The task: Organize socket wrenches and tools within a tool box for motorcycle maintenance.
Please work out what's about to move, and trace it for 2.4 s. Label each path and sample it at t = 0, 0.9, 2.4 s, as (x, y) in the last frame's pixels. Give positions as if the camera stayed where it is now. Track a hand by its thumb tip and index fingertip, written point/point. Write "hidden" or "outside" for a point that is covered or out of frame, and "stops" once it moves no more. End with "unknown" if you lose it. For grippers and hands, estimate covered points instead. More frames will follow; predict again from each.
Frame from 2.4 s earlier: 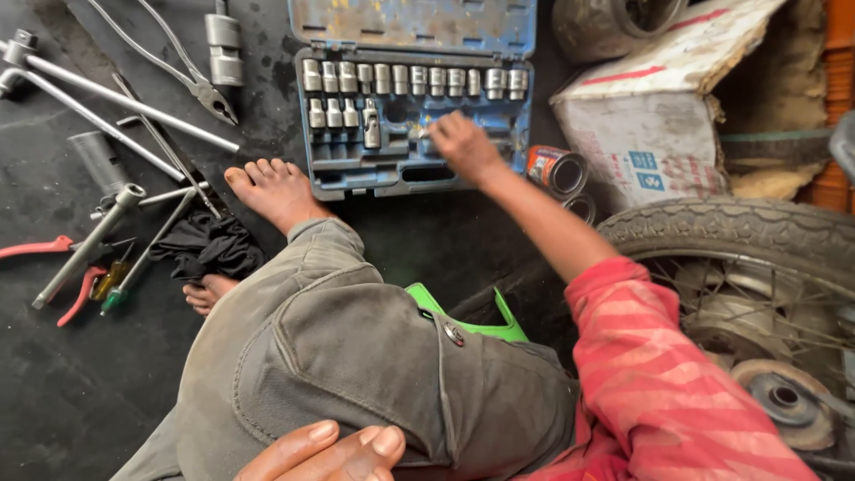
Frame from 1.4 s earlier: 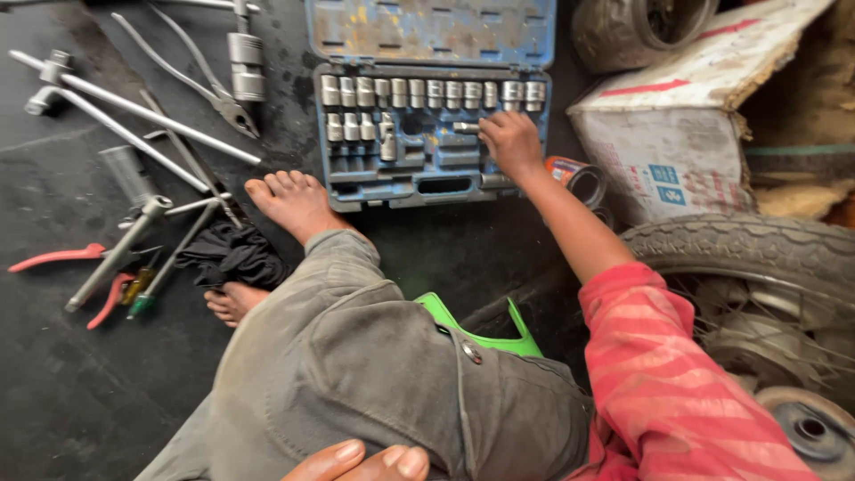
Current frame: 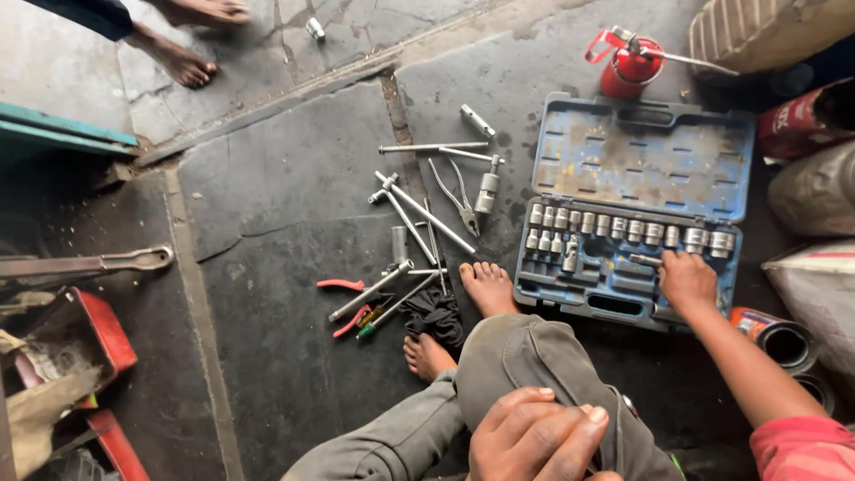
short chrome extension bar: (655, 262) (654, 259) (674, 270)
left hand: (619, 466)/(598, 412) (632, 454)/(610, 402) (676, 460)/(700, 418)
right hand: (658, 269)/(668, 265) (655, 277)/(667, 252) (726, 318)/(697, 309)

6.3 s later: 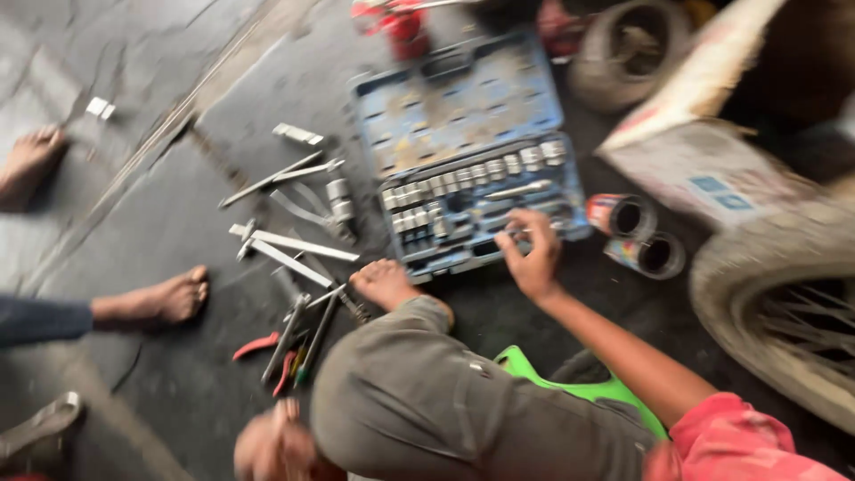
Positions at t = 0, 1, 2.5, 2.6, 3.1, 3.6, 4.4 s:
sliding T-handle socket wrench: (294, 243) (328, 229) (345, 264) (326, 258) (311, 239) (305, 241) (320, 221)
L-shaped chrome socket handle: (287, 263) (287, 263) (287, 263) (287, 263) (287, 263) (311, 268) (459, 248)
deep chrome socket: (521, 234) (659, 244) stops
left hand: (284, 409)/(282, 403) (320, 307)/(305, 300) (291, 271)/(277, 265) (281, 270)/(262, 269) (322, 270)/(296, 270) (308, 270)/(304, 276) (393, 263)/(386, 245)
right hand: (502, 235)/(512, 218) (359, 246)/(356, 237) (375, 249)/(379, 238) (361, 251)/(370, 242) (353, 251)/(351, 242) (344, 256)/(345, 250) (441, 246)/(430, 236)

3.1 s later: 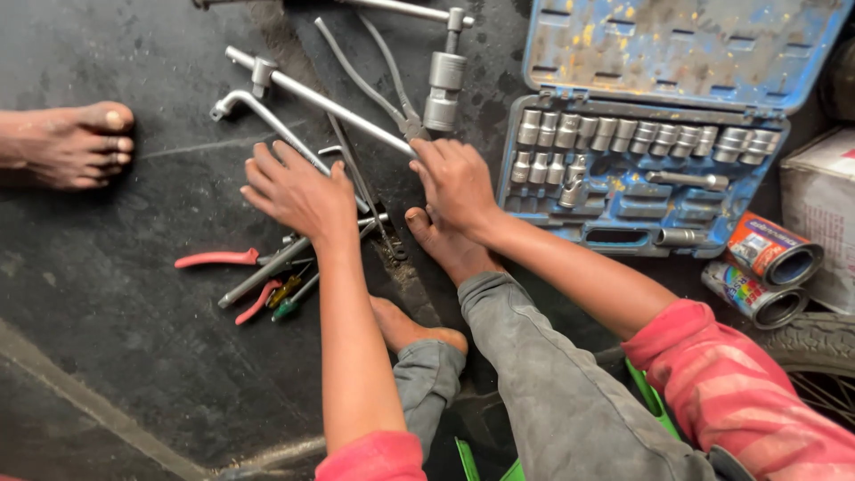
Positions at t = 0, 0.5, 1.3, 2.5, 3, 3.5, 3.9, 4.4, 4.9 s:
sliding T-handle socket wrench: (327, 106) (330, 119) (383, 97) stops
L-shaped chrome socket handle: (294, 142) (283, 135) (620, 224) (651, 225) (670, 219) (664, 218) (688, 220) (689, 218) (698, 220)
left hand: (333, 165)/(288, 152) (305, 155)/(297, 163) (510, 235)/(509, 204) (571, 233)/(572, 190) (583, 229)/(595, 217) (583, 238)/(595, 228) (596, 254)/(602, 228) (595, 244)/(607, 236) (596, 245)/(612, 236)
right hand: (414, 166)/(413, 149) (412, 181)/(416, 171) (582, 231)/(576, 213) (640, 234)/(655, 222) (667, 232)/(684, 226) (665, 231)/(688, 226) (643, 231)/(656, 221) (648, 227)/(670, 214) (676, 229)/(694, 229)

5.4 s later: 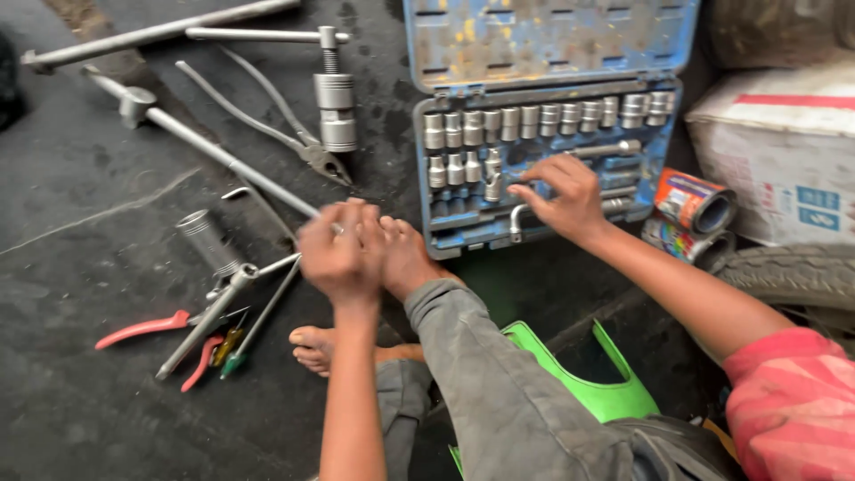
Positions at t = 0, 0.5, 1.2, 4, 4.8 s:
blue-grey plastic socket set case: (548, 96) (488, 106) (513, 91) (593, 160) (532, 167)
sliding T-handle socket wrench: (214, 151) (214, 151) (214, 151) (363, 344) (184, 228)
left hand: (365, 207)/(356, 201) (379, 219)/(349, 199) (275, 225)/(251, 223) (304, 355)/(305, 354) (211, 289)/(206, 310)
right hand: (513, 190)/(530, 179) (448, 13)/(458, 1) (337, 249)/(333, 242) (646, 151)/(653, 134) (499, 232)/(504, 183)

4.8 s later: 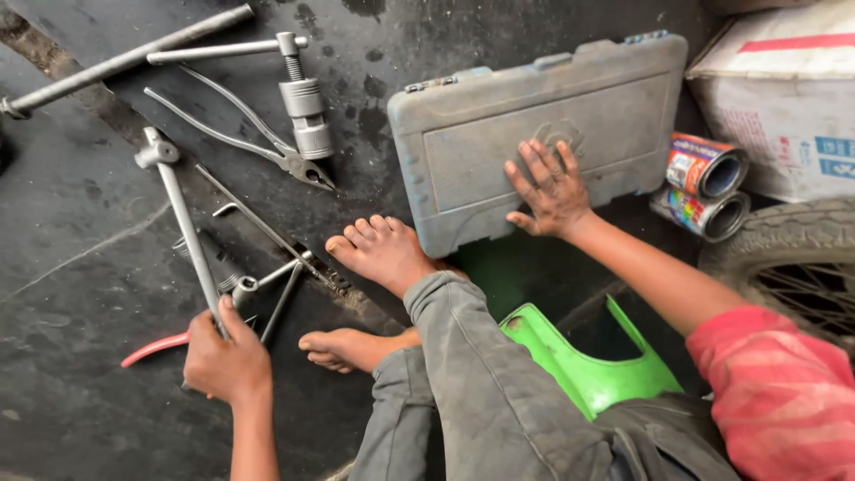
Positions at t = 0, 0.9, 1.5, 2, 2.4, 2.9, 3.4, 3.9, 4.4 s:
blue-grey plastic socket set case: (538, 140) (499, 132) (538, 128) (561, 128) (558, 172) (581, 158) (602, 162) (581, 180) (586, 162)
sliding T-handle socket wrench: (190, 240) (141, 238) stops
left hand: (222, 295)/(222, 314) (172, 325)/(154, 318) (330, 277)/(299, 272) (423, 239)/(421, 210) (432, 205)/(439, 185) (474, 205)/(453, 144) (484, 206)/(467, 155) (478, 241)/(465, 203) (494, 206)/(473, 148)
right hand: (506, 214)/(509, 161) (421, 218)/(413, 157) (522, 224)/(511, 212) (572, 222)/(571, 203) (585, 246)/(590, 213) (691, 219)/(726, 117) (750, 202)/(759, 138) (704, 232)/(736, 163) (705, 192)/(770, 153)

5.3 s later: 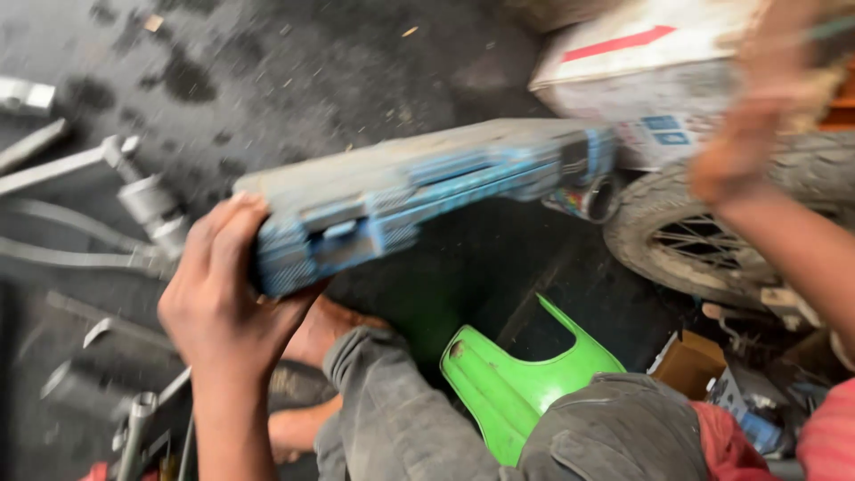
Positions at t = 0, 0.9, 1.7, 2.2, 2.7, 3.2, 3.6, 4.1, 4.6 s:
blue-grey plastic socket set case: (421, 194) (397, 151) (350, 129) (373, 114) (367, 107) (378, 107) (385, 87) (304, 143) (343, 143)
long chrome extension bar: (135, 441) (135, 441) (135, 441) outside outside stops
left hand: (314, 259)/(254, 207) (272, 269)/(277, 248) (139, 458)/outside (157, 472)/(125, 462) (125, 440)/(49, 457) outside outside (143, 350)/(119, 348) (272, 274)/(211, 251)
right hand: (643, 129)/(647, 84) (478, 213)/(470, 184) (366, 217)/(345, 199) (379, 213)/(392, 198) (369, 222)/(404, 203) (381, 219)/(415, 205) (392, 198)/(421, 186) (350, 238)/(343, 225) (505, 213)/(527, 204)

